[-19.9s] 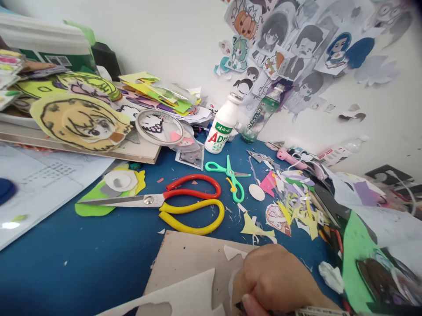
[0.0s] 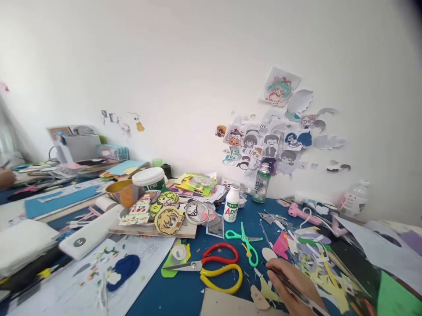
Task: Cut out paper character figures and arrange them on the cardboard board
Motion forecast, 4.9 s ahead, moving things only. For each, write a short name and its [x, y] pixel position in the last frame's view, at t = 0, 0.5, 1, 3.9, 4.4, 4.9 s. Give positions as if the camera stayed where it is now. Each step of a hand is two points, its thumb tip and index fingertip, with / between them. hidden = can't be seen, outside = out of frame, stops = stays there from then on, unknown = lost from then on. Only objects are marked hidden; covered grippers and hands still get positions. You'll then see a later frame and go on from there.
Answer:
black and clear pen: [298, 294] [310, 299] outside [293, 294] stops
white paper sheet with cut-out holes: hidden hidden outside [356, 279] stops
right hand: [268, 270]/[266, 270] [276, 276]/[270, 270] outside [269, 251]/[269, 236] [292, 270]/[269, 261] [262, 313]/[255, 281]

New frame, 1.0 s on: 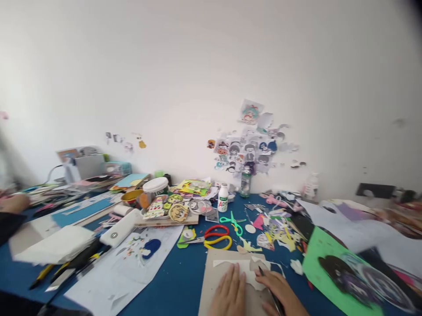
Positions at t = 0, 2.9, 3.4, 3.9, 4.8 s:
black and clear pen: [271, 291] [266, 249] stops
white paper sheet with cut-out holes: [249, 269] [300, 232] stops
right hand: [264, 300]/[254, 284] [250, 226]/[250, 217] [263, 233]/[249, 230] [244, 256]/[241, 243] [248, 255]/[243, 247]

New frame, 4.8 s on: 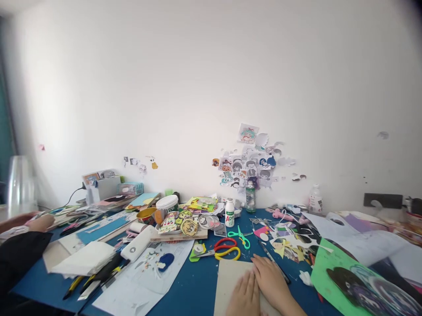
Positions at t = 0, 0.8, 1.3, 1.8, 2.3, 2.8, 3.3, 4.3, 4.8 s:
blonde character paper cutout: [190, 226] [190, 226] [188, 227] [189, 226] [211, 240] [228, 269] [227, 266] [228, 262] [231, 269]
pale purple character paper cutout: hidden hidden hidden hidden [189, 220] [189, 220] [204, 230] [246, 257] [246, 270]
clear round plastic lid: [208, 222] [208, 222] [205, 221] [237, 236] [243, 239] stops
left hand: [258, 303]/[252, 274] [186, 238]/[186, 236] [188, 233]/[184, 232] [188, 230]/[186, 233] [206, 238]/[203, 251] [220, 261]/[222, 259] [194, 223]/[196, 218] [231, 261]/[225, 252] [231, 277]/[229, 256]
right hand: [256, 265]/[251, 258] [242, 256]/[234, 243] [211, 228]/[207, 228] [240, 241]/[236, 243] [244, 251]/[241, 249] [235, 270]/[232, 259] [234, 257]/[231, 258] [249, 243]/[246, 245] [246, 253]/[237, 256]

